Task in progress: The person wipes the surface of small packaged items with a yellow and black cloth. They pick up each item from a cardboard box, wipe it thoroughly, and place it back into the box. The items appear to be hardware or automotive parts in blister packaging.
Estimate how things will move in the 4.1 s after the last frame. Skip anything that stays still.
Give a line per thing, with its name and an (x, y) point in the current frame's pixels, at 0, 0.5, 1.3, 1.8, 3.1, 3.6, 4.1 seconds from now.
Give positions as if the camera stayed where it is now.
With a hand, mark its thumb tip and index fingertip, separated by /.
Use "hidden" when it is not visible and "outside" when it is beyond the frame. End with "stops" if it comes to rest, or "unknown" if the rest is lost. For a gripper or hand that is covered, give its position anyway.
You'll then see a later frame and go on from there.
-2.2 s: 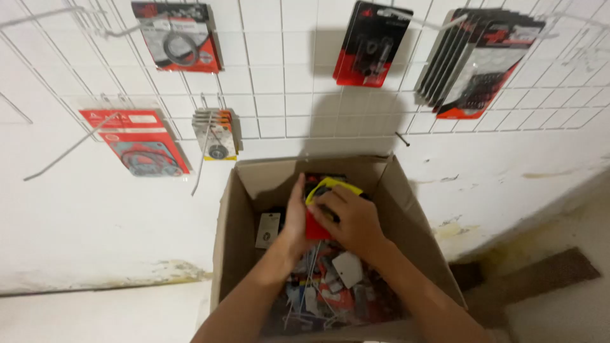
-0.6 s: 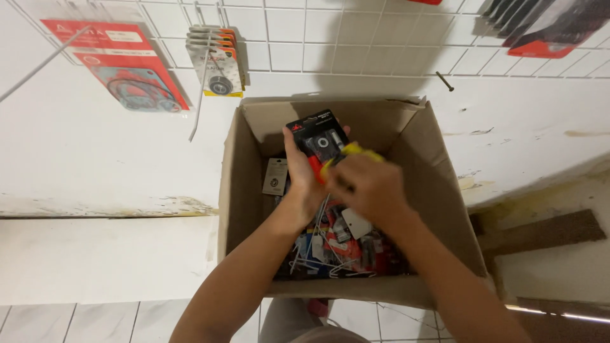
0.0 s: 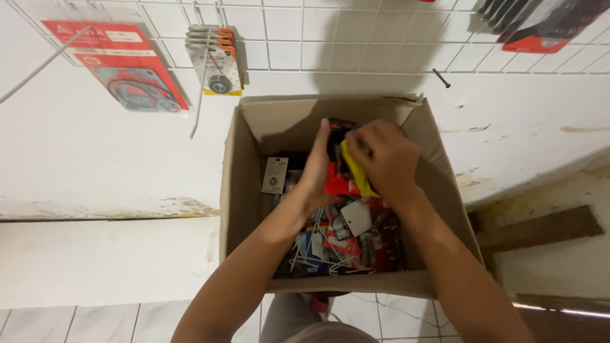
black and red blister pack: (341, 160) (326, 144) (351, 163) (343, 159) (331, 169) (336, 158) (327, 146)
yellow and black cloth: (355, 164) (356, 149) (361, 134) (353, 130) (339, 152) (340, 140) (343, 125)
left hand: (327, 119)/(351, 140) (295, 113)/(331, 117) (338, 109)/(346, 133) (329, 108)/(347, 133) (315, 116)/(333, 138) (316, 108)/(338, 134) (302, 82)/(314, 111)
right hand: (350, 134)/(360, 136) (338, 170)/(354, 121) (369, 152)/(361, 117) (368, 149)/(353, 124) (354, 172)/(342, 150) (356, 156)/(344, 132) (347, 148)/(340, 118)

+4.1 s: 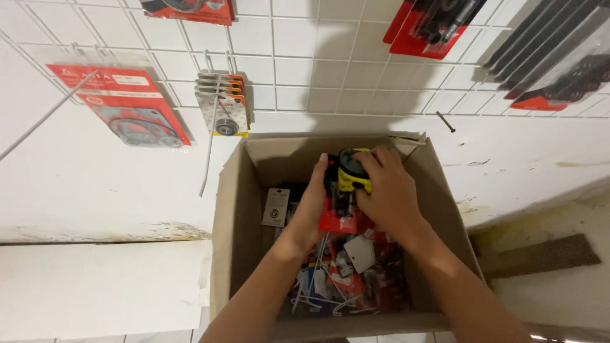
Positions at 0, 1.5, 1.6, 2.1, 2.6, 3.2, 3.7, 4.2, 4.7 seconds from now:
black and red blister pack: (340, 194) (357, 215) (350, 200) (348, 195) (360, 207) (353, 201) (354, 207) (351, 192) (352, 192)
yellow and black cloth: (354, 170) (364, 183) (369, 180) (377, 176) (362, 174) (373, 176) (364, 179) (382, 172) (381, 170)
left hand: (318, 136)/(325, 156) (348, 156)/(349, 164) (340, 152)/(339, 160) (335, 154)/(343, 162) (343, 151)/(344, 162) (338, 164)/(363, 166) (343, 171)/(365, 169) (332, 150)/(332, 155) (323, 149)/(324, 156)
right hand: (358, 193)/(351, 164) (366, 197)/(361, 176) (373, 194)/(370, 177) (379, 187)/(377, 167) (364, 188)/(362, 170) (372, 193)/(375, 174) (364, 197)/(365, 174) (382, 181)/(380, 171) (381, 182)/(378, 166)

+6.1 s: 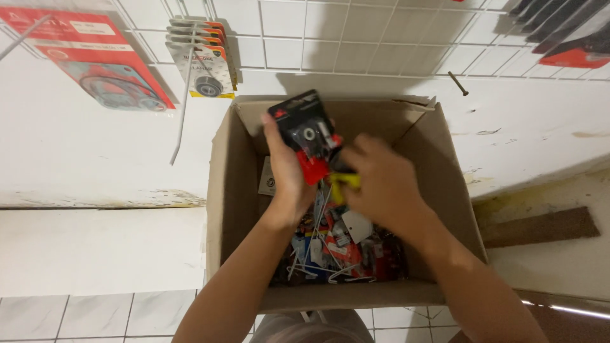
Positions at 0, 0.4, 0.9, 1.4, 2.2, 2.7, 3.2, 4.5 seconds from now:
black and red blister pack: (307, 136) (315, 141) (342, 164) (343, 163) (344, 168) (342, 169) (343, 169) (350, 173)
yellow and black cloth: (343, 175) (342, 171) (358, 144) (357, 142) (353, 124) (348, 135) (355, 140) (352, 135)
left hand: (262, 112)/(302, 105) (269, 119)/(313, 112) (318, 130)/(355, 129) (330, 101)/(339, 112) (325, 119)/(359, 134) (323, 117)/(358, 135) (323, 118)/(354, 133) (327, 135)/(350, 120)
right hand: (347, 188)/(348, 162) (342, 182)/(349, 153) (359, 153)/(359, 117) (357, 160)/(353, 134) (343, 138)/(344, 133) (347, 155)/(345, 140) (359, 163)/(353, 145) (349, 153)/(353, 129)

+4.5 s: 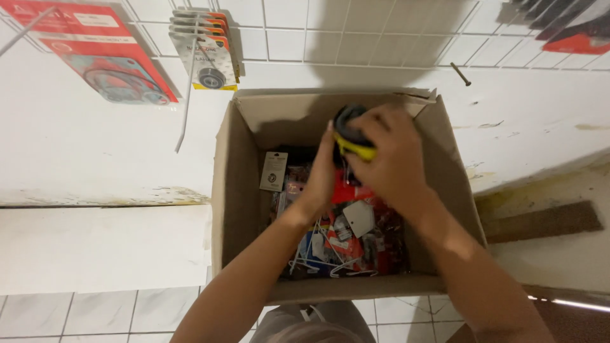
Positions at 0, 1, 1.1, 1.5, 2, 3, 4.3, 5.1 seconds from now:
black and red blister pack: (351, 170) (346, 113) (339, 120) (341, 119) (340, 131) (335, 141) (346, 129) (342, 125)
yellow and black cloth: (353, 132) (376, 105) (361, 121) (321, 165) (362, 107) (350, 119) (335, 150) (339, 148)
left hand: (328, 131)/(352, 117) (346, 107)/(333, 88) (345, 97)/(338, 90) (309, 113)/(324, 130) (313, 100)/(345, 110) (322, 122)/(349, 133) (323, 121)/(354, 137) (310, 116)/(333, 132)
right hand: (350, 150)/(355, 126) (357, 120)/(381, 85) (349, 137)/(365, 93) (310, 204)/(308, 161) (343, 123)/(346, 95) (338, 154)/(326, 124) (312, 202)/(297, 178) (325, 193)/(316, 173)

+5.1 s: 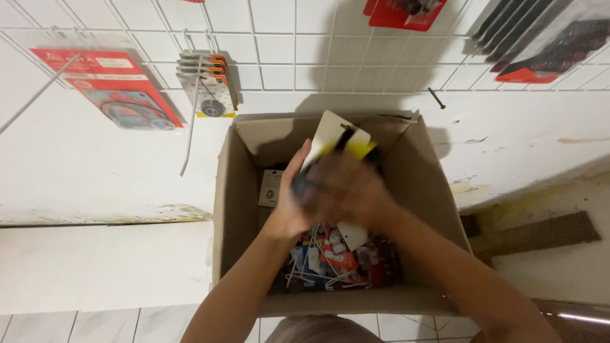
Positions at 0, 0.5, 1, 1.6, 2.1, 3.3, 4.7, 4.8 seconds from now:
black and red blister pack: (334, 148) (338, 168) (338, 152) (344, 169) (337, 148) (346, 151) (336, 177) (341, 152)
yellow and black cloth: (331, 170) (355, 127) (314, 182) (354, 119) (333, 156) (316, 182) (341, 147) (314, 188)
left hand: (303, 140)/(325, 155) (318, 144)/(346, 152) (322, 159)/(324, 154) (342, 166)/(353, 158) (329, 162)/(345, 168) (325, 154)/(341, 158) (319, 157)/(336, 153) (319, 155)/(337, 150)
right hand: (319, 213)/(310, 194) (350, 152)/(344, 127) (320, 202)/(300, 179) (343, 144)/(329, 121) (322, 190)/(308, 166) (314, 212)/(297, 190) (330, 180)/(337, 146) (310, 221)/(307, 182)

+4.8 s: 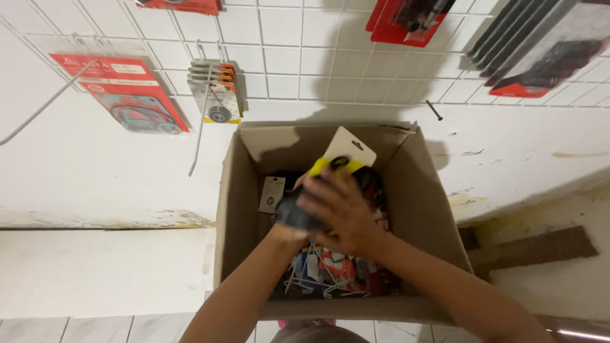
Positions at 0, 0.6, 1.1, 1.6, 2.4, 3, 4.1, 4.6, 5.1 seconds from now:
black and red blister pack: (343, 158) (334, 176) (332, 164) (325, 145) (343, 172) (349, 183) (345, 167) (343, 158) (326, 153)
yellow and black cloth: (316, 192) (346, 144) (346, 164) (370, 156) (351, 158) (357, 154) (362, 160) (335, 184) (339, 176)
left hand: (321, 161)/(339, 156) (317, 166)/(337, 157) (333, 157)/(330, 130) (338, 161)/(314, 139) (329, 142)/(352, 152) (345, 147)/(350, 159) (333, 145)/(335, 154) (323, 139)/(340, 167) (307, 126)/(341, 153)
right hand: (312, 225)/(310, 187) (338, 175)/(339, 138) (329, 192)/(352, 146) (351, 163)/(361, 143) (346, 174)/(344, 150) (353, 165)/(352, 146) (358, 162)/(361, 162) (327, 194)/(332, 194) (331, 193)/(337, 191)

